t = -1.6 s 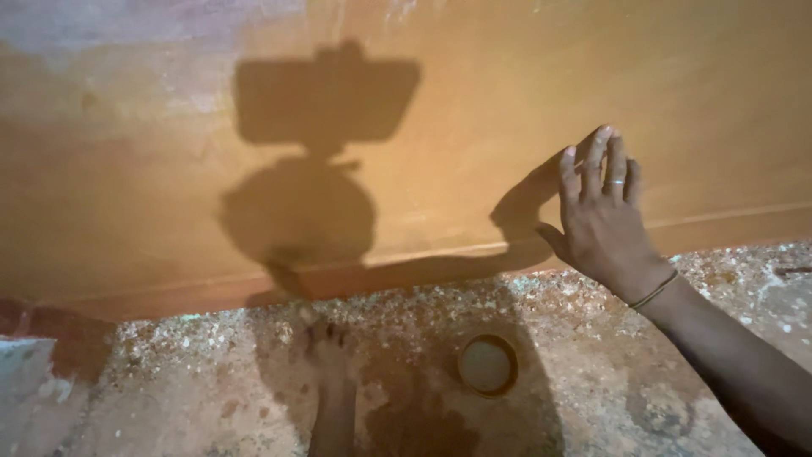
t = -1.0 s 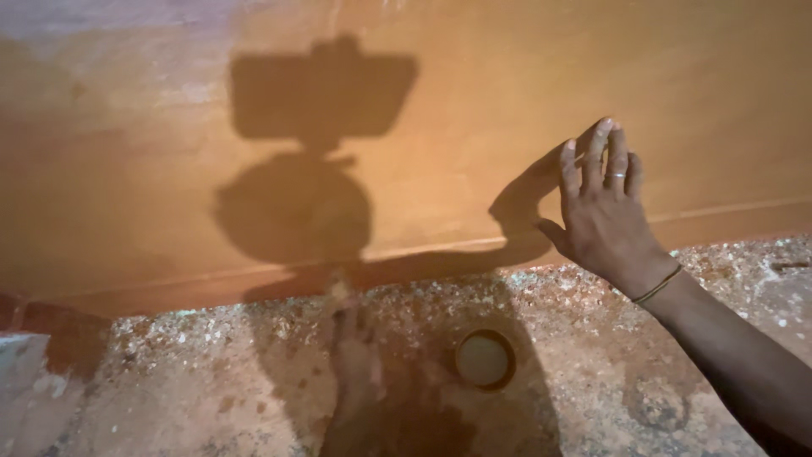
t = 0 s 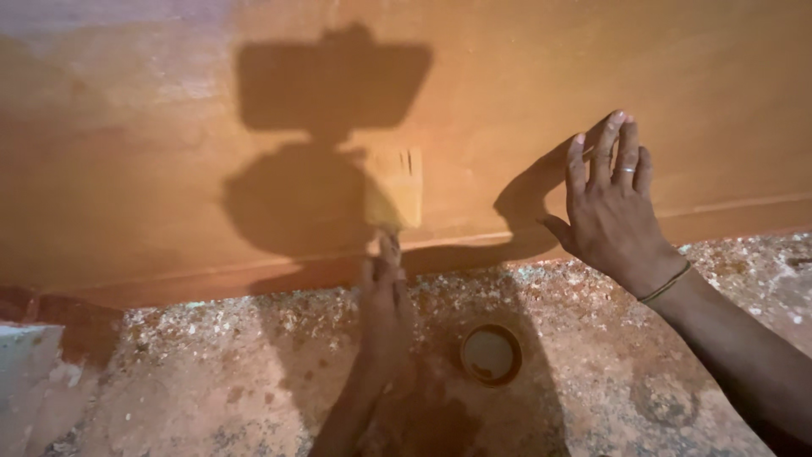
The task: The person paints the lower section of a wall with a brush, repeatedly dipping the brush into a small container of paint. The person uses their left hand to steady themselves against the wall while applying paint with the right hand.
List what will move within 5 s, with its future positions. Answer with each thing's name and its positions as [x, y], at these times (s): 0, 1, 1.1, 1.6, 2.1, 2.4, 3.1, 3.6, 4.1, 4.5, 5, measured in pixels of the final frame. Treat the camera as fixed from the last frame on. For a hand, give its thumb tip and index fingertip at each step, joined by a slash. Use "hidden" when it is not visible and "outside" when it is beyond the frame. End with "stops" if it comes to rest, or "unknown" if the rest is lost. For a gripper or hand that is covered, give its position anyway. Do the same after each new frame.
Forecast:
flat paintbrush coated in orange paint: [392, 216] [456, 248] [463, 277] [497, 166] [501, 269] [471, 200] [430, 262] [370, 231] [353, 252] [332, 225] [333, 268]
left hand: [388, 272]/[387, 252] [459, 287]/[452, 261] [462, 307]/[456, 286] [486, 256]/[479, 208] [491, 294]/[494, 283] [456, 266]/[464, 233] [426, 300]/[432, 292] [371, 284]/[380, 277] [349, 304]/[344, 278] [338, 286]/[341, 265] [374, 306]/[375, 296]
right hand: [544, 223]/[584, 136] [542, 222]/[578, 136] [541, 221]/[577, 135] [541, 220]/[579, 135] [543, 219]/[575, 136] [545, 219]/[583, 134] [542, 217]/[583, 130] [507, 229]/[510, 152] [507, 236]/[507, 157] stops

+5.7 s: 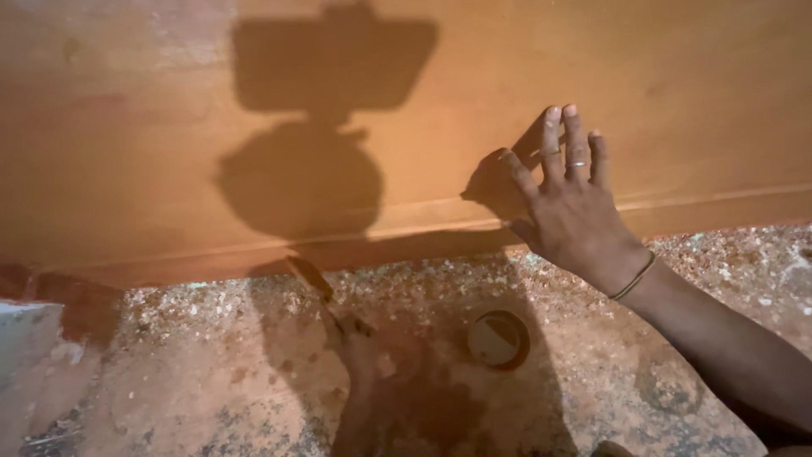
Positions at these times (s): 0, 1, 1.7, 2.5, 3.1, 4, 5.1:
flat paintbrush coated in orange paint: [321, 289] [360, 239] [286, 270] [279, 247] [363, 210] [340, 186] [329, 274]
left hand: [354, 296]/[352, 283] [385, 291]/[377, 279] [329, 303]/[334, 298] [324, 287]/[297, 262] [368, 272]/[361, 251] [355, 253]/[356, 229] [350, 320]/[349, 308]
right hand: [509, 226]/[508, 150] [505, 228]/[504, 154] [508, 227]/[509, 151] [507, 228]/[514, 139] [509, 226]/[527, 134] [510, 226]/[524, 137] [513, 225]/[517, 136]

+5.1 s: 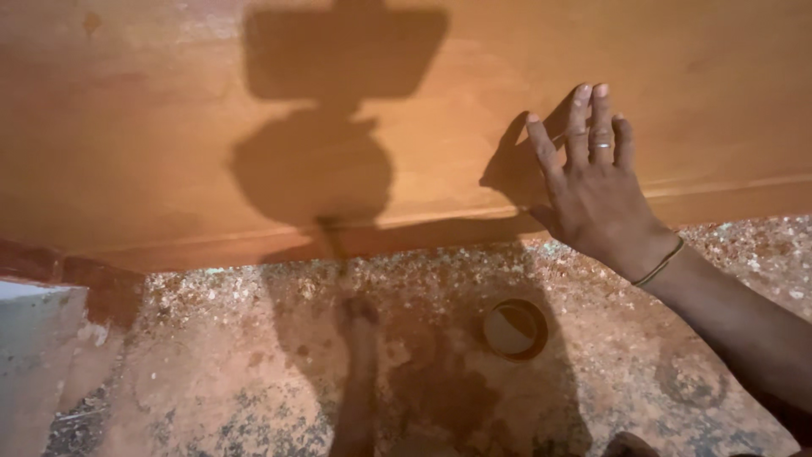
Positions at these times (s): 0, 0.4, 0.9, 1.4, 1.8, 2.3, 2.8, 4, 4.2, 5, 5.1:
flat paintbrush coated in orange paint: [339, 256] [444, 247] [401, 241] [391, 245] [483, 240] [384, 256] [498, 232] [494, 232] [635, 206] [588, 209] [692, 199]
left hand: [359, 303]/[358, 291] [427, 295]/[427, 283] [415, 288]/[411, 272] [410, 295]/[403, 280] [478, 284]/[471, 262] [406, 295]/[401, 286] [507, 293]/[491, 267] [471, 226]/[443, 175] [471, 223]/[440, 171] [462, 215]/[434, 163] [465, 214]/[438, 163]
right hand: [529, 208]/[537, 114] [530, 208]/[538, 112] [526, 211]/[538, 116] [595, 226]/[615, 156] [602, 214]/[634, 148] [604, 214]/[640, 148] [515, 279]/[511, 254] [525, 264]/[516, 246] [653, 235]/[630, 234] [611, 263]/[612, 238] [696, 241]/[694, 225]

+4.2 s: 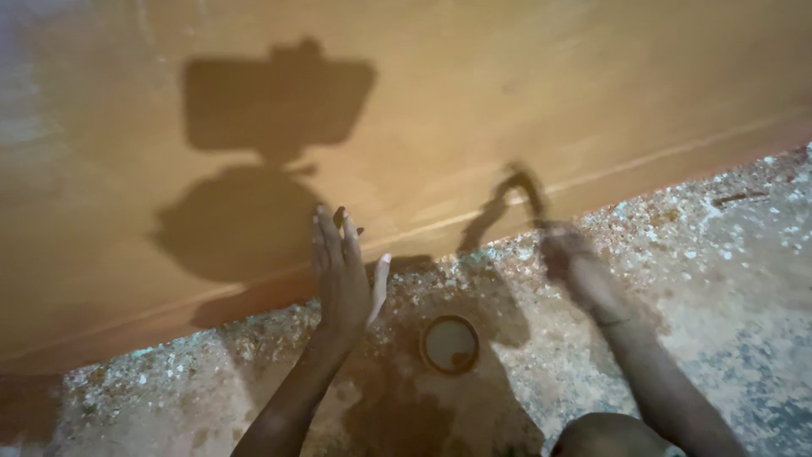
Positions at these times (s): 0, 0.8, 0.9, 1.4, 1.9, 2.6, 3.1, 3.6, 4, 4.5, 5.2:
flat paintbrush coated in orange paint: [537, 207] [496, 218] [580, 193] [425, 233] [653, 163] [665, 204] [475, 261] [531, 238] [514, 248] [480, 264] [547, 227]
left hand: [386, 255]/[342, 212] [374, 251]/[334, 207] [376, 249]/[337, 206] [369, 248]/[331, 206] [373, 246]/[334, 204] [377, 247]/[338, 202] [376, 248]/[339, 203] [382, 248]/[341, 202] [375, 248]/[336, 204] [380, 249]/[339, 207] [414, 280]/[384, 243]
right hand: [557, 231]/[539, 233] [526, 265]/[523, 240] [592, 231]/[588, 216] [461, 265]/[447, 239] [646, 199]/[631, 195] [632, 229]/[646, 220] [502, 297]/[496, 265] [531, 274]/[543, 246] [523, 278]/[521, 258] [492, 297]/[488, 277] [546, 266]/[554, 245]

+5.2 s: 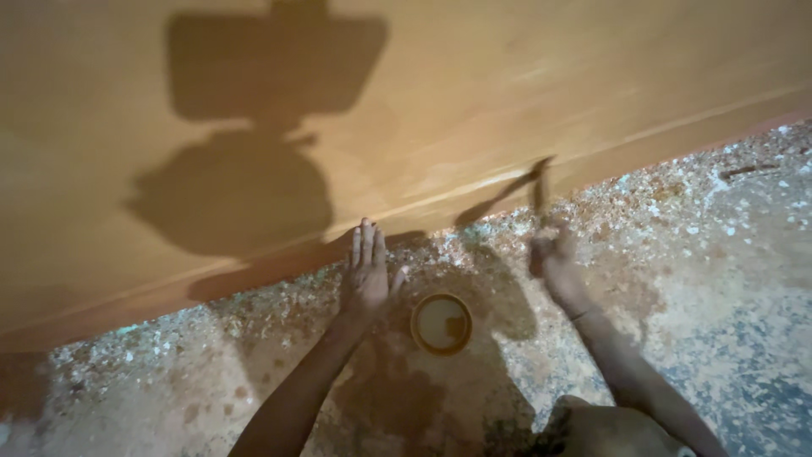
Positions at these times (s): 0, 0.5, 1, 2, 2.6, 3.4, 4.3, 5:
flat paintbrush coated in orange paint: [539, 206] [583, 205] [432, 260] [523, 224] [430, 265] [421, 260] [438, 236] [423, 254]
right hand: [539, 246]/[547, 223] [572, 237]/[581, 222] [468, 277]/[456, 267] [528, 253]/[532, 233] [455, 278]/[451, 264] [452, 276]/[441, 264] [460, 268]/[449, 247] [452, 282]/[449, 270]

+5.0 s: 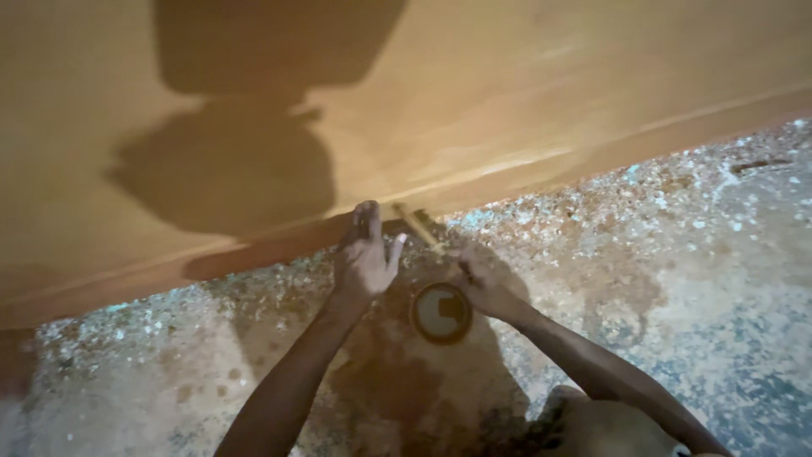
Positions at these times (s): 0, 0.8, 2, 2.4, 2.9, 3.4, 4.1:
flat paintbrush coated in orange paint: [428, 236] [445, 237] [599, 196] [479, 228] [573, 185] [619, 185] [470, 215]
right hand: [457, 268]/[454, 254] [472, 268]/[466, 241] [589, 212]/[586, 210] [513, 262]/[502, 245] [563, 236]/[571, 209] [595, 227]/[611, 204] [514, 275]/[493, 231]

